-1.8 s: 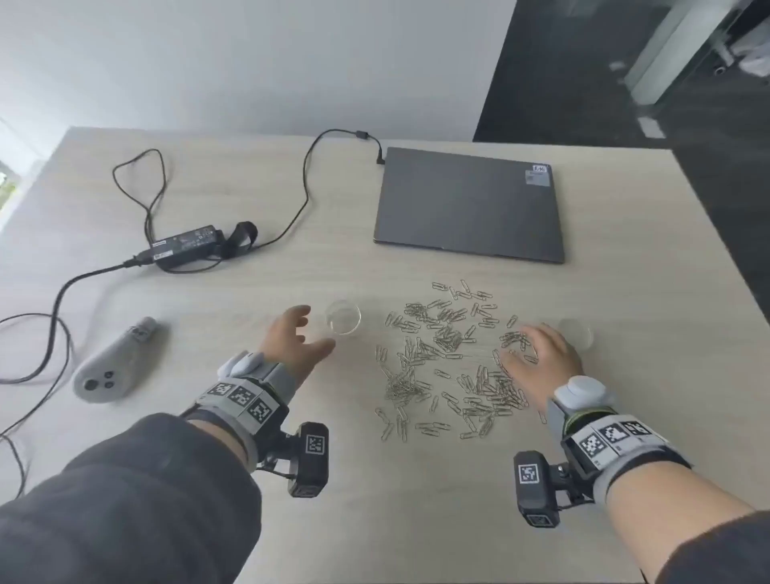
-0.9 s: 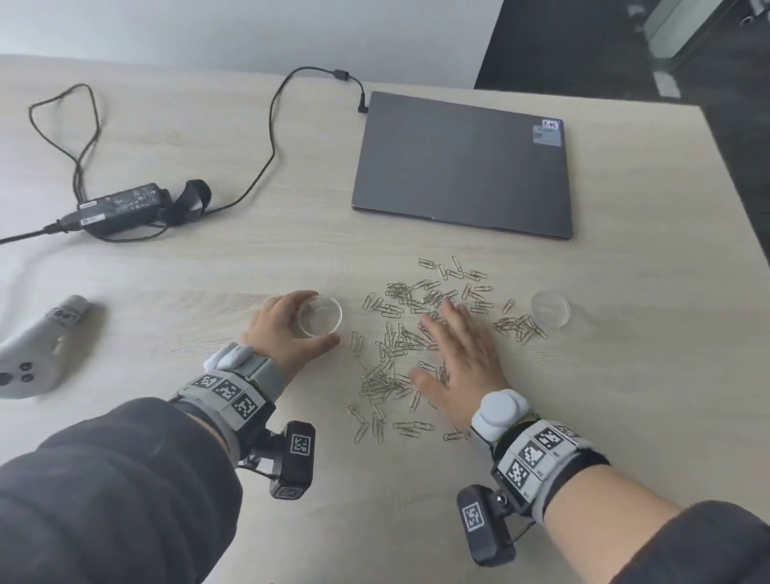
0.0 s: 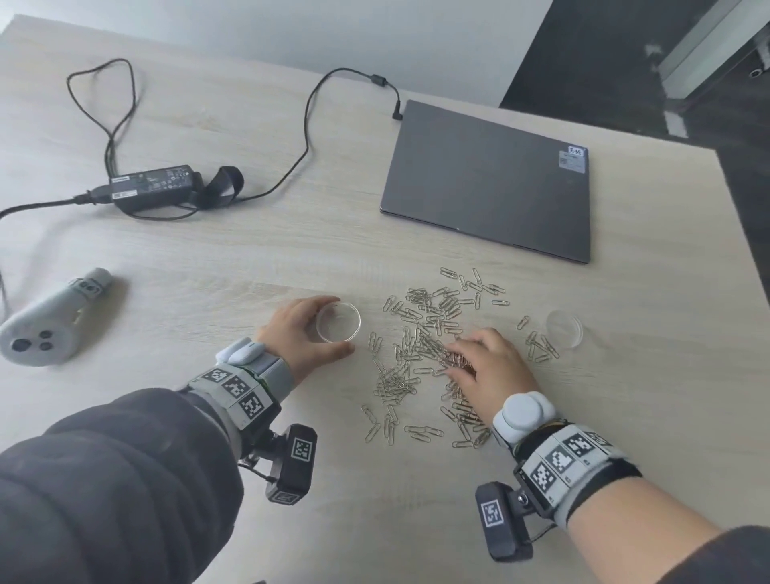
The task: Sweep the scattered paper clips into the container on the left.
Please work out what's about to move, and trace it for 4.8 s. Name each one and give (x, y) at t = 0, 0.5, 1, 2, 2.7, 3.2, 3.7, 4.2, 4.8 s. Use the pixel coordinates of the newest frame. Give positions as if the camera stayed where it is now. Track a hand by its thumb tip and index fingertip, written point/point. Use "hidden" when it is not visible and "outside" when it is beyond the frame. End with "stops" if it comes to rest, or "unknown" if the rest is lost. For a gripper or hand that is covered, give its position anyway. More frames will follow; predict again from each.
small clear round plastic container: (338, 321) (339, 357) (333, 361) (341, 355) (342, 354) (341, 355) (332, 359) (329, 358) (341, 356)
bunch of metal paper clips: (433, 355) (437, 362) (427, 334) (426, 358) (422, 374) (423, 375) (386, 402) (385, 404) (401, 385)
left hand: (354, 344)/(339, 300) (353, 382)/(346, 330) (350, 387)/(349, 333) (351, 382)/(349, 327) (352, 381)/(349, 326) (352, 381)/(350, 327) (354, 383)/(351, 342) (353, 381)/(355, 333) (351, 384)/(349, 328)
right hand: (447, 372)/(445, 347) (458, 363)/(450, 361) (343, 350)/(339, 344) (427, 353)/(431, 312) (415, 360)/(410, 329) (432, 348)/(427, 345) (336, 349)/(331, 344) (335, 358)/(329, 352) (396, 372)/(385, 345)

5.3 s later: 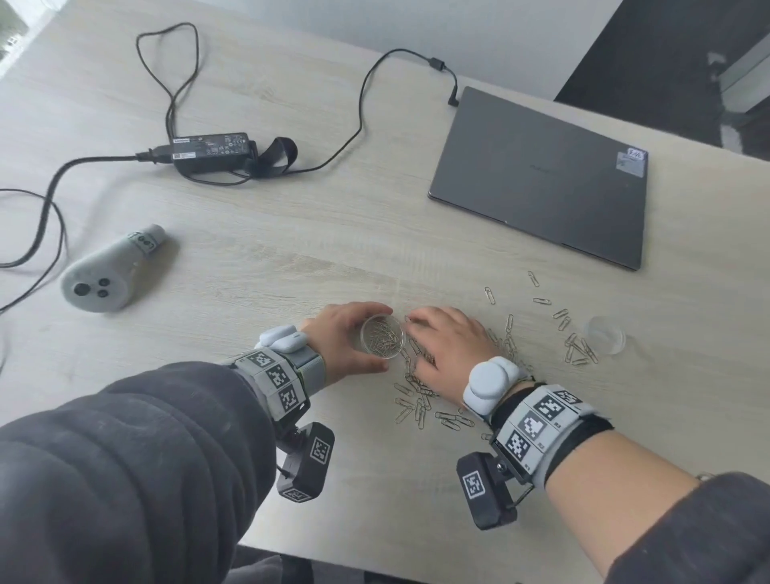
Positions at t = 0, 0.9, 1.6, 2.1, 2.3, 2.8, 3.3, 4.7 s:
small clear round plastic container: (381, 336) (382, 337) (381, 337) (383, 333) (381, 333) (413, 314) stops
bunch of metal paper clips: (427, 383) (430, 382) (441, 376) (433, 379) (446, 382) (487, 392) (483, 393) (451, 386)
left hand: (388, 363)/(387, 309) (388, 361)/(388, 307) (389, 364)/(388, 309) (391, 366)/(389, 310) (392, 365)/(387, 310) (435, 345)/(418, 292) (422, 341)/(412, 293) (428, 349)/(414, 296)
right hand: (420, 359)/(403, 325) (412, 332)/(412, 316) (454, 371)/(462, 322) (427, 387)/(427, 332) (452, 402)/(453, 344) (559, 362)/(587, 330) (518, 395)/(538, 344) (460, 404)/(478, 344)

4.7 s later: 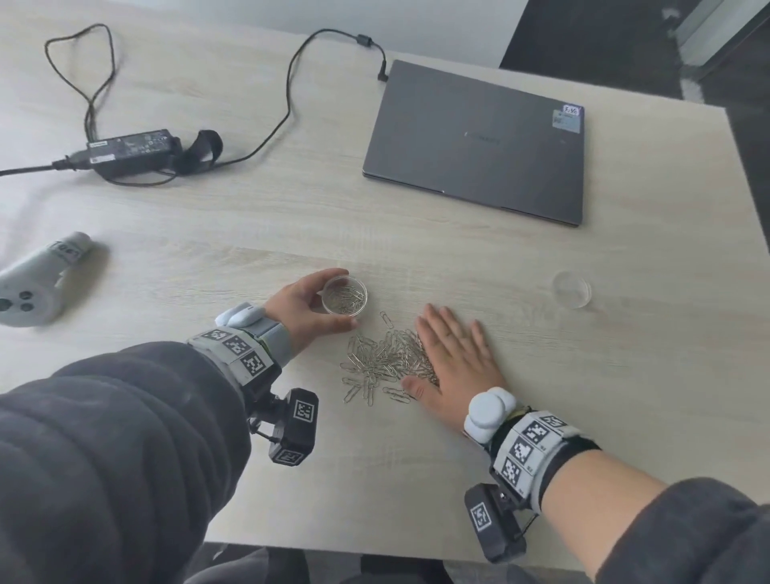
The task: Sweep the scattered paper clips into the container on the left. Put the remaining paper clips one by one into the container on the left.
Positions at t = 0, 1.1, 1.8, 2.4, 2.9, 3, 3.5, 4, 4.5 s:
small clear round plastic container: (344, 296) (325, 327) (324, 338) (329, 334) stops
bunch of metal paper clips: (395, 359) (404, 366) (357, 387) (377, 373) (376, 372) (373, 370) (401, 377) (372, 383) (395, 378)
left hand: (364, 324)/(350, 274) (344, 359)/(338, 303) (335, 366)/(341, 310) stops
right hand: (405, 375)/(421, 315) (434, 354)/(430, 342) (334, 339)/(327, 332) (383, 311)/(375, 282) (369, 391)/(367, 337) (366, 398)/(362, 340) (396, 351)/(388, 346) (340, 328)/(330, 326) (382, 315)/(373, 295)

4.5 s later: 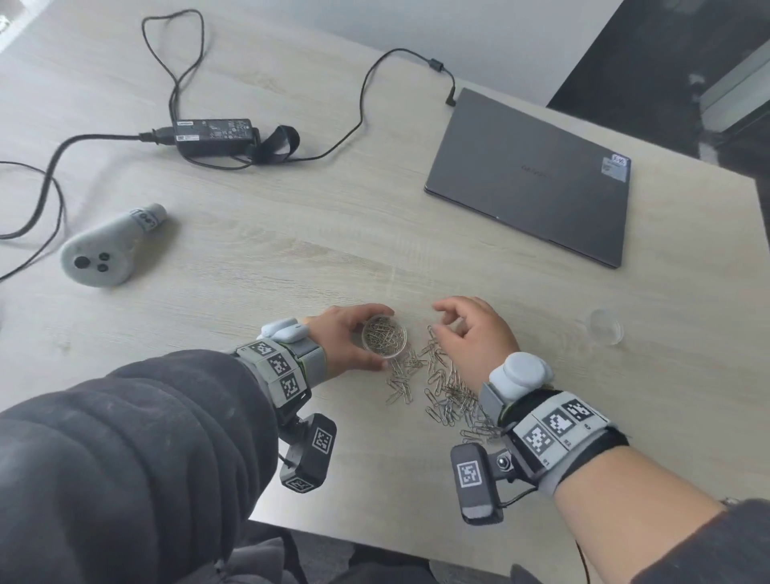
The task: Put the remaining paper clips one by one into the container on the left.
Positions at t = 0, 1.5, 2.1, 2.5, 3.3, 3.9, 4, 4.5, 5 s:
bunch of metal paper clips: (442, 388) (436, 380) (398, 380) (447, 392) (451, 384) (441, 375) (439, 375) (432, 376) (430, 384)
right hand: (437, 326)/(431, 306) (420, 330)/(423, 327) (386, 339)/(379, 330) (448, 350)/(440, 337) (465, 409)/(469, 388) (446, 419)/(469, 343) (438, 423)/(452, 349) (460, 385)/(456, 378) (414, 338)/(417, 338)

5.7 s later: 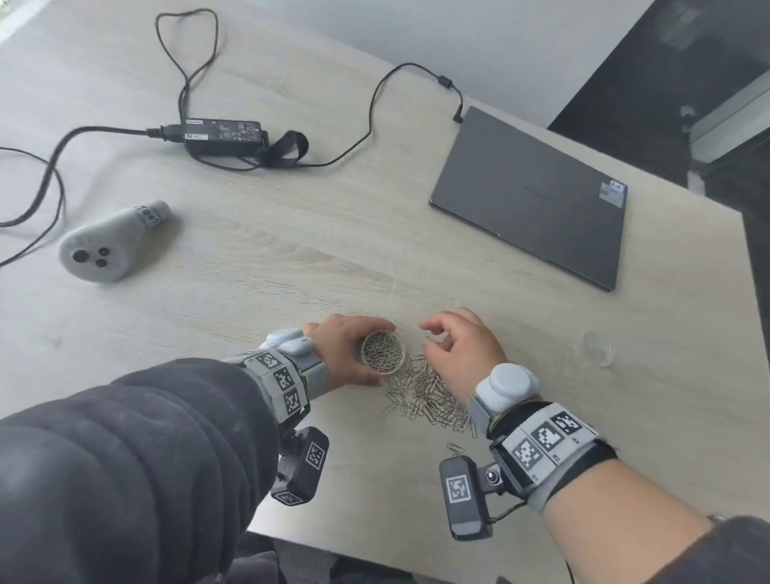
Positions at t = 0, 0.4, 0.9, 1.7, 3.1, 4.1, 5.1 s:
small clear round plastic container: (383, 352) (382, 353) (382, 353) (378, 353) (379, 348) (353, 334) (395, 350)
bunch of metal paper clips: (426, 395) (421, 387) (429, 398) (404, 392) (428, 395) (435, 417) (442, 398)
left hand: (390, 382)/(393, 327) (386, 379)/(393, 325) (388, 379)/(393, 324) (388, 379)/(393, 328) (388, 373)/(389, 325) (362, 360)/(361, 315) (404, 379)/(403, 329)
right hand: (427, 342)/(419, 324) (406, 419)/(419, 347) (441, 386)/(432, 378) (391, 349)/(389, 342) (416, 386)/(416, 371) (424, 380)/(420, 382) (420, 416)/(428, 353)

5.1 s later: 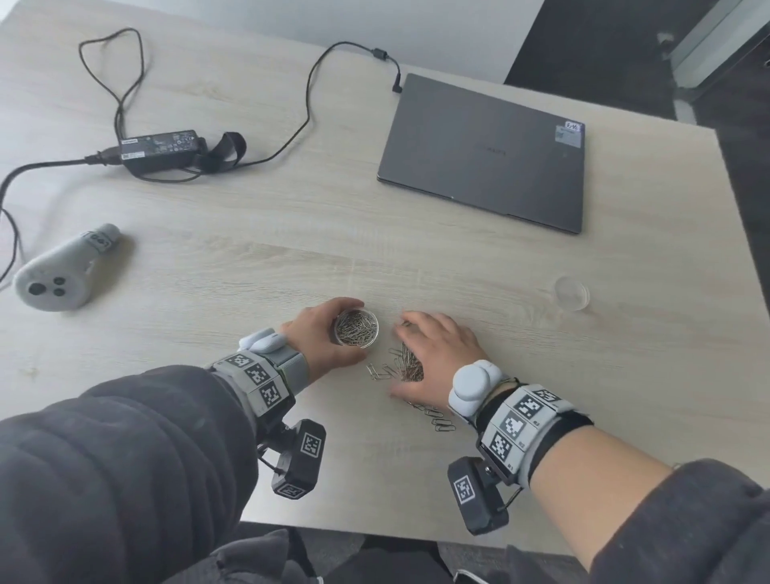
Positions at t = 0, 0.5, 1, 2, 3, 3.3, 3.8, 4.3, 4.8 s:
small clear round plastic container: (356, 328) (355, 331) (351, 337) (354, 333) (354, 332) (353, 335) (343, 338) (352, 336) (352, 335)
bunch of metal paper clips: (409, 367) (416, 387) (423, 388) (437, 380) (430, 374) (417, 373) (382, 381) (422, 375) (435, 374)
right hand: (390, 388)/(394, 326) (419, 375)/(415, 373) (419, 339)/(410, 340) (435, 387)/(441, 339) (451, 357)/(449, 357) (420, 337)/(417, 338) (354, 324)/(350, 321) (434, 340)/(428, 331) (463, 413)/(469, 389)

